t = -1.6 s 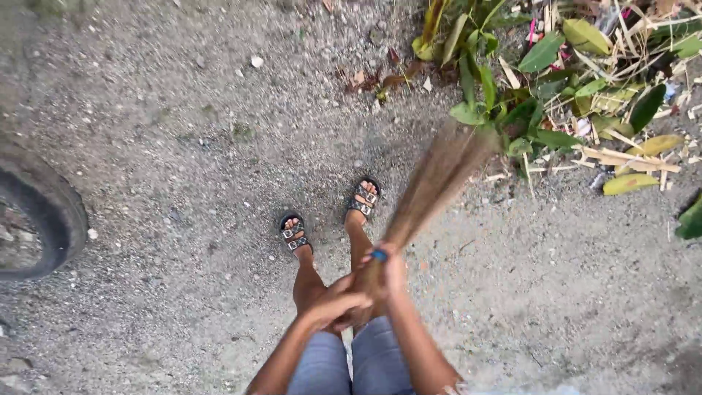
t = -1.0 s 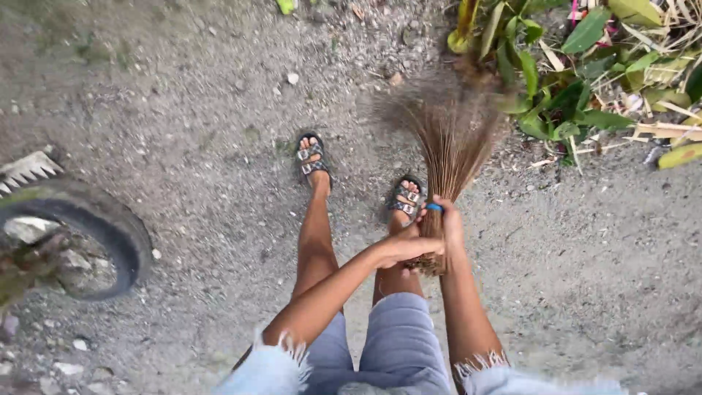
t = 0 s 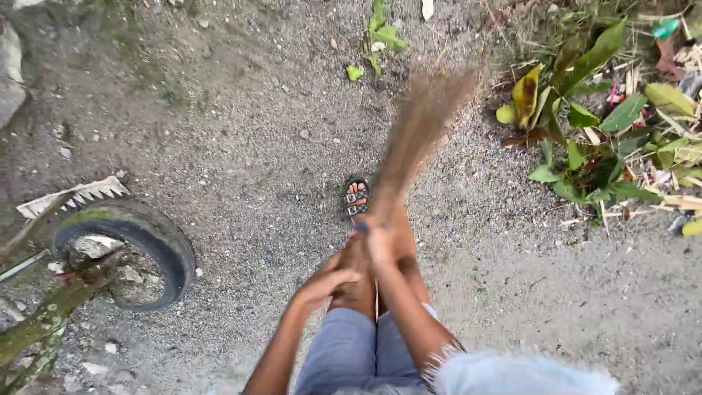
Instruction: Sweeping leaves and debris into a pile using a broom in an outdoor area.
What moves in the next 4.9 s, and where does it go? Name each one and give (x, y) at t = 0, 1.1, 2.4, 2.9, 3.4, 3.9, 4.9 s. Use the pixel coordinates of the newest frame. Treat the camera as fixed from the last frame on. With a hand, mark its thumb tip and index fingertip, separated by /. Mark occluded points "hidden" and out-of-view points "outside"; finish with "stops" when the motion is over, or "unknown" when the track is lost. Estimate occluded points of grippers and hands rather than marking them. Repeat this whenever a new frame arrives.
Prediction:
stick broom with blue band: (397, 176) (347, 88) (284, 37) (477, 50) outside outside outside
green lobed leaf sprig: (382, 33) (382, 33) (382, 33) (545, 15) outside hidden hidden
left hand: (368, 271)/(359, 244) (363, 159)/(338, 147) (239, 170)/(242, 166) (189, 127)/(187, 123) outside/(302, 36) outside outside
right hand: (359, 225)/(359, 227) (349, 128)/(338, 134) (261, 68)/(259, 82) (406, 77)/(411, 94) (307, 7)/(309, 26) (374, 54)/(383, 54) outside

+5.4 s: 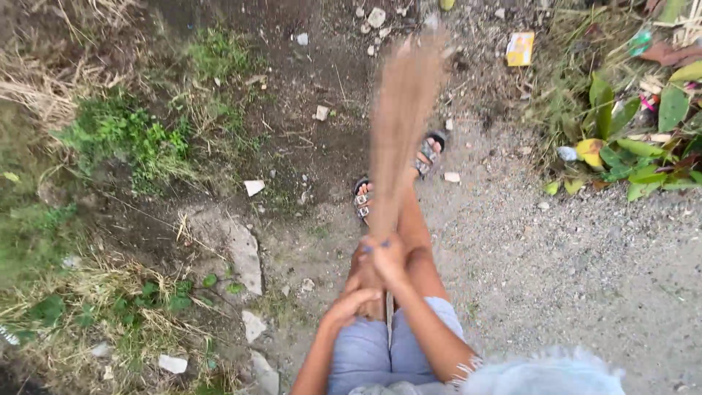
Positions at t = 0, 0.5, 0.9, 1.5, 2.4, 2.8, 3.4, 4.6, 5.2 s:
stick broom with blue band: (393, 170) (539, 168) (463, 111) (468, 141) (451, 217) (582, 185) (625, 180) (553, 87) (701, 51)
yellow and white wrapper: (520, 48) (520, 48) (520, 48) (596, 92) hidden hidden hidden hidden outside
left hand: (385, 293)/(377, 275) (470, 256)/(466, 239) (458, 205)/(438, 200) (460, 261)/(452, 246) (440, 263)/(431, 260) (540, 251)/(521, 202) (598, 222)/(566, 197) (523, 201)/(485, 178) (653, 63)/(608, 75)
right hand: (358, 238)/(369, 240) (475, 196)/(470, 203) (463, 133)/(455, 147) (439, 193)/(430, 208) (415, 217)/(408, 220) (532, 181)/(508, 201) (583, 176)/(567, 176) (496, 136)/(506, 144) (579, 97)/(560, 99)

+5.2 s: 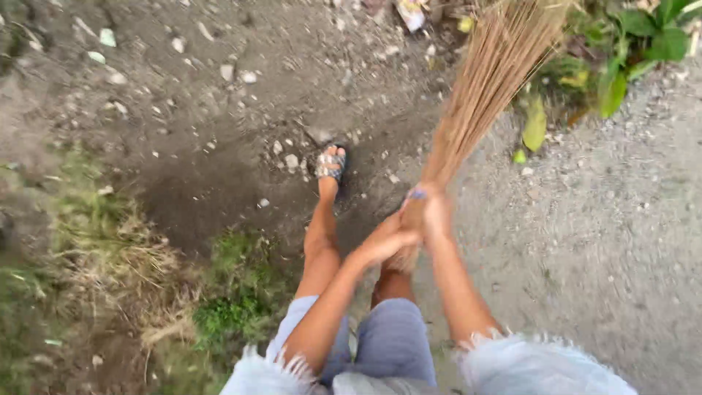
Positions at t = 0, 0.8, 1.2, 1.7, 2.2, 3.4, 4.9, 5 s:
stick broom with blue band: (461, 126) (443, 105) (320, 112) (569, 20) (224, 127) outside outside outside
pile of leaves and wood scraps: (598, 49) (598, 49) (598, 49) outside outside stops
left hand: (404, 222)/(406, 203) (387, 210)/(386, 180) (351, 174)/(347, 177) (447, 137)/(438, 140) (225, 189)/(225, 173) (176, 123)/(185, 121) outside outside
right hand: (420, 189)/(413, 192) (393, 169)/(382, 172) (324, 163)/(316, 160) (519, 107)/(514, 113) (231, 189)/(239, 193) outside outside outside

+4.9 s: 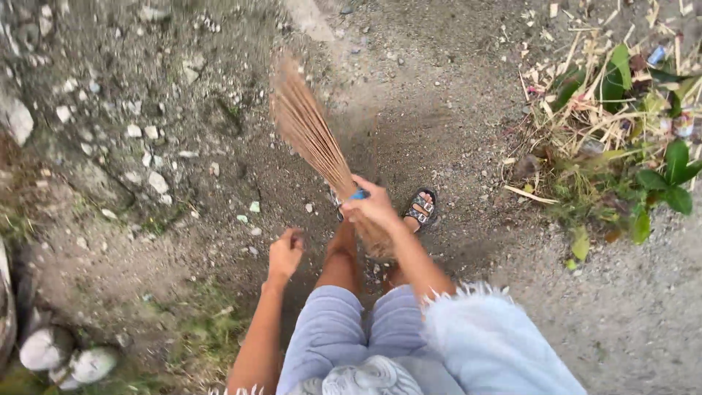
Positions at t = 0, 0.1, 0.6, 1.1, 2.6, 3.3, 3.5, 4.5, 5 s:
stick broom with blue band: (329, 162) (372, 154) (504, 161) (635, 188) outside outside outside outside outside
pile of leaves and wood scraps: (612, 143) (612, 143) (612, 143) (632, 151) (655, 114) (655, 114) (655, 114) outside outside
left hand: (298, 242)/(300, 234) (284, 241)/(287, 232) (303, 230)/(305, 226) (400, 171)/(403, 164) (361, 36)/(364, 37) outside outside outside outside
right hand: (343, 213)/(355, 179) (389, 193)/(396, 166) (483, 200)/(505, 181) (623, 214)/(636, 205) outside outside outside outside outside

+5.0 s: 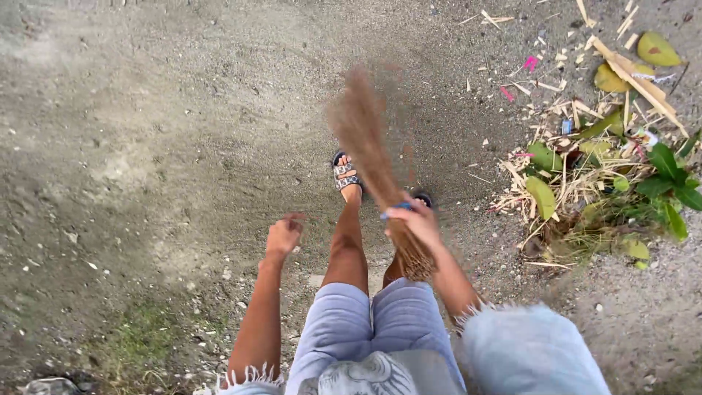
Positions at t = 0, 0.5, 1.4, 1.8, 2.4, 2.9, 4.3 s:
stick broom with blue band: (378, 176) (549, 179) (685, 123) (544, 44) (493, 81) (614, 106) outside
pile of leaves and wood scraps: (598, 176) (638, 160) outside outside outside outside outside
left hand: (304, 229)/(306, 221) (311, 209)/(315, 206) (435, 121)/(435, 124) (437, 83)/(436, 79) outside outside outside
right hand: (386, 217)/(401, 191) (525, 202)/(550, 199) (663, 148)/(666, 137) (548, 65)/(541, 75) (478, 79)/(484, 104) (608, 90)/(585, 107) outside

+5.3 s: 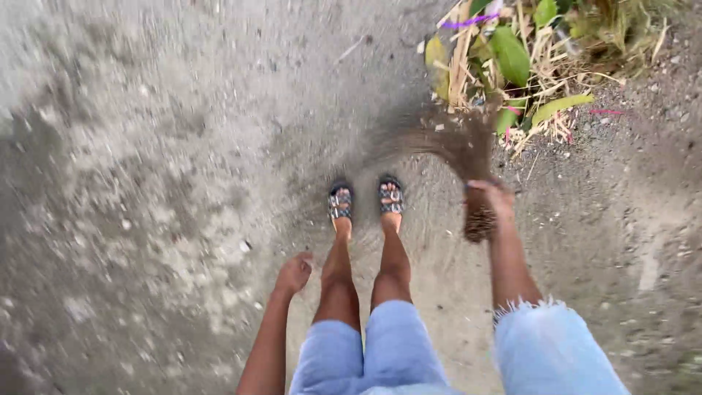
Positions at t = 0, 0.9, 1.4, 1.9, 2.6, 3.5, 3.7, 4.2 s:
stick broom with blue band: (474, 162) (458, 300) (535, 178) (510, 226) (562, 174) (468, 161) (564, 97) (431, 175)
pile of leaves and wood scraps: (532, 55) (580, 88) (624, 84) (559, 21) (559, 21) (559, 21) (572, 11) outside
left hand: (309, 263)/(314, 258) (408, 246)/(410, 242) (424, 229)/(427, 224) (442, 193)/(442, 189) (420, 133)/(425, 130) (376, 208)/(377, 201) (370, 215)/(373, 205) (366, 215)/(368, 209)
right hand: (456, 187)/(473, 182) (426, 304)/(433, 296) (487, 255)/(495, 241) (485, 233)/(471, 236) (534, 198)/(521, 207) (482, 174)/(475, 183) (553, 133)/(549, 140) (442, 202)/(439, 213)

